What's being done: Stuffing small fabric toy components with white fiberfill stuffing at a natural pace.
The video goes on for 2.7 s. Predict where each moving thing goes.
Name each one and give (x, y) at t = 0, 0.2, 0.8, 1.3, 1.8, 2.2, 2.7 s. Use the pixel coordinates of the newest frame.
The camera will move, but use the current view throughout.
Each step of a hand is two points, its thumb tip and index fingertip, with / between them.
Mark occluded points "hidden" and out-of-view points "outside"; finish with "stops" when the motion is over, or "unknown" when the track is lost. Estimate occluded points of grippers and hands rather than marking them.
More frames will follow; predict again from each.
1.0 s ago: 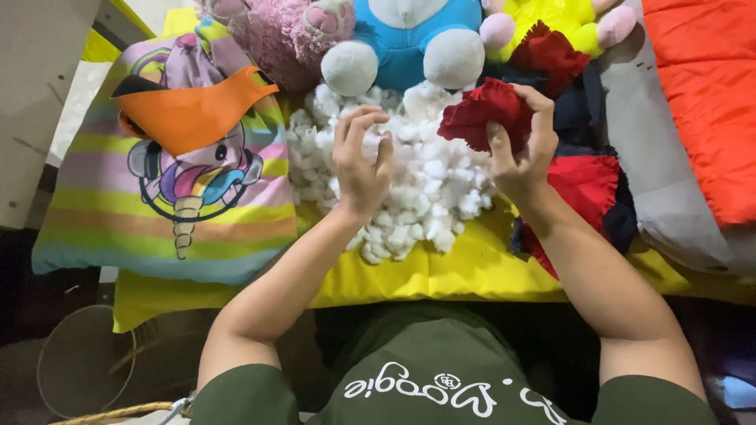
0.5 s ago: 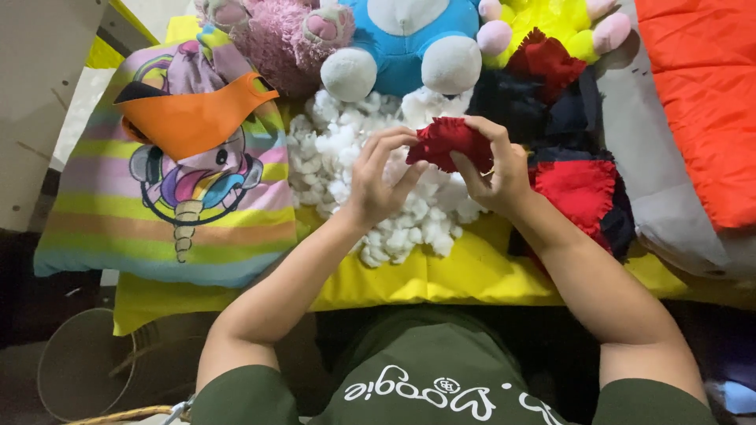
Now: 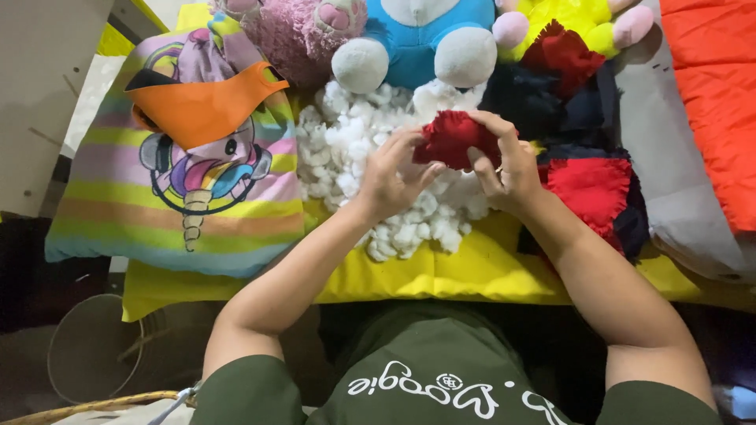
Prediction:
small red fabric pouch: (456, 139) (449, 142) (442, 149) (449, 136) (436, 145) (437, 153) (435, 153)
left hand: (444, 163)/(428, 143) (442, 159)/(430, 148) (445, 171)/(431, 161) (436, 160)/(432, 137) (435, 156)/(430, 149) (439, 161)/(439, 144) (435, 159)/(441, 142)
right hand: (468, 148)/(474, 113) (457, 152)/(464, 121) (454, 151)/(457, 143) (458, 143)/(463, 131) (455, 150)/(451, 149) (452, 158)/(446, 154) (454, 164)/(449, 157)

